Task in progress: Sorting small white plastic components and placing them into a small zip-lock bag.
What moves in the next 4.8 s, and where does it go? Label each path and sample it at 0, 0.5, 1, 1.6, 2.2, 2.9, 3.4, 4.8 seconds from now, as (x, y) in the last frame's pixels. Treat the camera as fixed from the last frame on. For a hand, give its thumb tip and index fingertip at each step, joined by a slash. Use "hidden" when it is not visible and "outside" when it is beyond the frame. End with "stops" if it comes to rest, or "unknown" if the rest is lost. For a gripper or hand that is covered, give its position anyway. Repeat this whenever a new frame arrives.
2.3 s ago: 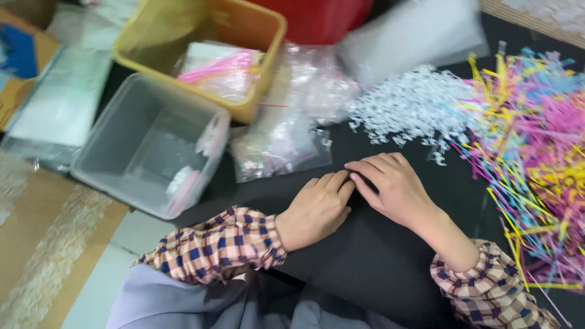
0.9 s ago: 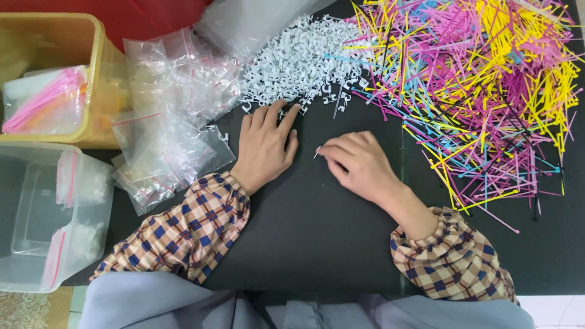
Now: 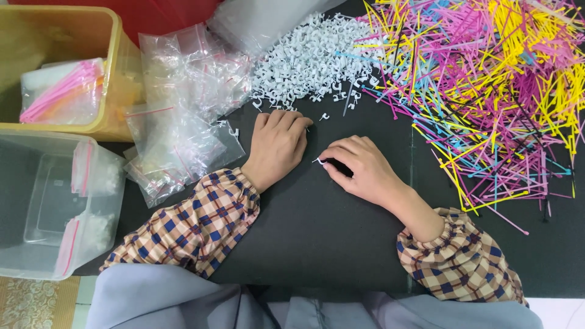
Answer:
white cable clip: (319, 161) (316, 162) (313, 161) (312, 202) (279, 227) stops
white cable clip: (307, 129) (309, 135) (311, 159) (308, 198) (274, 219) stops
white cable clip: hidden hidden hidden hidden hidden (295, 172) (288, 176) (289, 197)
left hand: (302, 131)/(307, 123) (306, 134)/(307, 130) (317, 167)/(311, 160) (317, 207)/(309, 196) (292, 121)/(294, 119) (292, 157)/(295, 155) (283, 184)/(283, 167) (284, 197)/(288, 190)
right hand: (325, 164)/(321, 157) (323, 165)/(319, 162) (326, 160)/(319, 151) (320, 140)/(319, 117) (319, 148)/(316, 140) (301, 173)/(296, 171) (298, 190)/(297, 179) (296, 185)/(290, 181)

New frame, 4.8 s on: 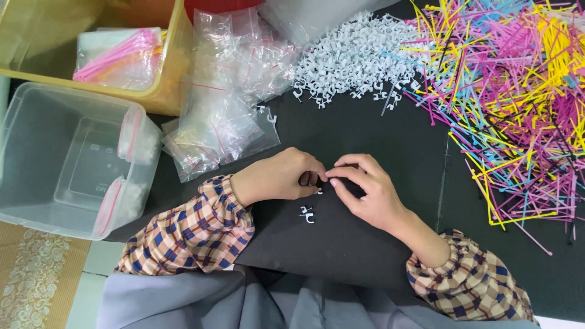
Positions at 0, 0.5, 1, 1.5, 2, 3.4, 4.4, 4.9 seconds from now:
left hand: (318, 190)/(322, 183) (312, 182)/(322, 166) (317, 110)/(324, 88) (317, 118)/(322, 111) (311, 119)/(318, 113) (312, 155)/(314, 151) (305, 126)/(314, 118) (320, 151)/(333, 145)
right hand: (334, 179)/(328, 174) (320, 188)/(318, 184) (334, 110)/(341, 81) (339, 124)/(337, 113) (353, 115)/(354, 109) (325, 149)/(327, 148) (333, 135)/(326, 126) (351, 164)/(346, 162)

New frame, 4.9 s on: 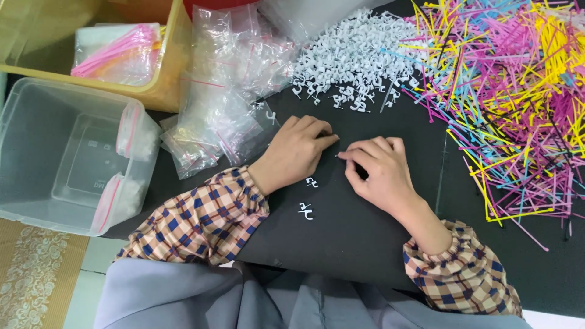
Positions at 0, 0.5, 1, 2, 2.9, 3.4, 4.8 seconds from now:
pair of white cable clips: (338, 155) (341, 205) (342, 225) stops
left hand: (320, 146)/(333, 140) (336, 204)/(335, 202) (339, 228)/(336, 219) (347, 121)/(355, 113) (341, 187)/(340, 184) (345, 195)/(341, 186) (342, 149)/(347, 145)
right hand: (350, 159)/(345, 157) (353, 207)/(354, 208) (350, 229)/(353, 228) (364, 137)/(364, 117) (358, 185)/(363, 177) (354, 199)/(358, 187) (363, 157)/(358, 150)

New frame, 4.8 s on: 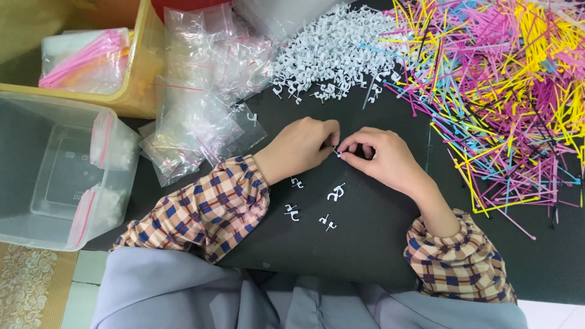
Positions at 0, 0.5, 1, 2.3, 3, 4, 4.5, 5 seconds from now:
pair of white cable clips: hidden hidden hidden (353, 111) (354, 114) (361, 148) (371, 199) (374, 200)
left hand: (327, 148)/(331, 145) (327, 161)/(331, 155) (309, 111)/(322, 96) (327, 118)/(334, 110) (328, 128)/(333, 124) (333, 130)/(350, 115) (331, 132)/(349, 125) (343, 166)/(363, 165)
right hand: (347, 156)/(342, 149) (346, 155)/(341, 143) (348, 115)/(339, 95) (362, 116)/(359, 113) (358, 118)/(361, 116) (365, 151)/(360, 146) (375, 204)/(371, 196) (375, 156)/(375, 153)

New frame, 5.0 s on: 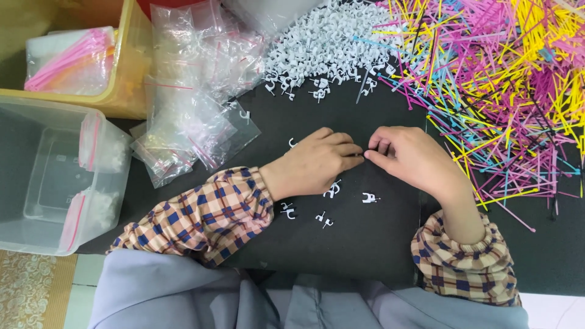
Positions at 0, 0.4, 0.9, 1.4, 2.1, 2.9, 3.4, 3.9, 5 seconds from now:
small clear zip-lock bag: (225, 133) (225, 133) (225, 133) (225, 133) (215, 137) (309, 145) (309, 158) (293, 177) (288, 184)
left hand: (337, 164)/(358, 162) (338, 175)/(367, 171) (315, 158)/(321, 142) (207, 167)/(201, 138) (213, 167)/(189, 124) (300, 149)/(319, 104) (288, 137)/(323, 125) (293, 155)/(321, 163) (304, 170)/(329, 163)
right hand: (370, 153)/(370, 150) (378, 154)/(376, 150) (342, 147)/(342, 138) (238, 142)/(222, 115) (234, 133)/(232, 125) (299, 149)/(297, 148) (319, 156)/(314, 160) (311, 169)/(315, 139) (309, 181)/(307, 177)

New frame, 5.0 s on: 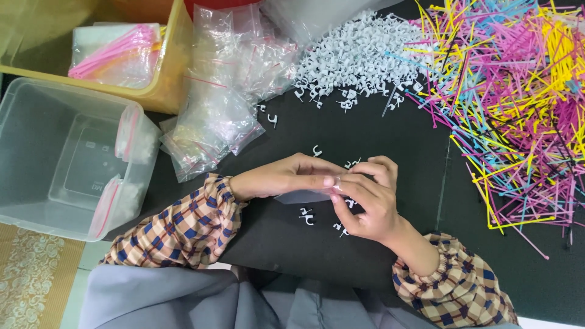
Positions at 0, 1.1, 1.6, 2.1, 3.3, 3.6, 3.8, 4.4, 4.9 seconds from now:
small clear zip-lock bag: (311, 192) (292, 133) (310, 174) (311, 181) (300, 146) (311, 180) (310, 186) (296, 147) (298, 149)
white cable clip: (309, 220) (309, 220) (309, 220) (309, 220) (309, 220) (309, 220) (309, 220) (309, 220) (308, 197)
white cable clip: (303, 212) (303, 212) (303, 212) (303, 212) (303, 212) (303, 212) (303, 212) (303, 212) (307, 196)
white cable clip: (315, 191) (315, 191) (315, 191) hidden hidden (357, 169) (337, 178) (303, 166) (304, 167)
white cable clip: (310, 187) (310, 187) (310, 187) hidden hidden (358, 168) (337, 177) (306, 161) (306, 163)
pair of white cable clips: (316, 151) (325, 161) (367, 151) (332, 176) (296, 164) (302, 186) (302, 194) (298, 172) (298, 173)
left hand: (334, 182)/(355, 176) (286, 105)/(313, 100) (320, 158)/(340, 149) (328, 174)/(347, 163) (298, 117)/(324, 120) (319, 169)/(346, 162) (324, 184)/(349, 174) (291, 113)/(325, 120) (295, 116)/(327, 124)
right hand: (333, 191)/(332, 188) (325, 173)/(319, 168) (373, 154)/(372, 145) (339, 177)/(344, 172) (328, 184)/(323, 184) (358, 170)/(364, 168) (338, 181)/(343, 179) (301, 230)/(286, 217) (312, 206)/(305, 203)

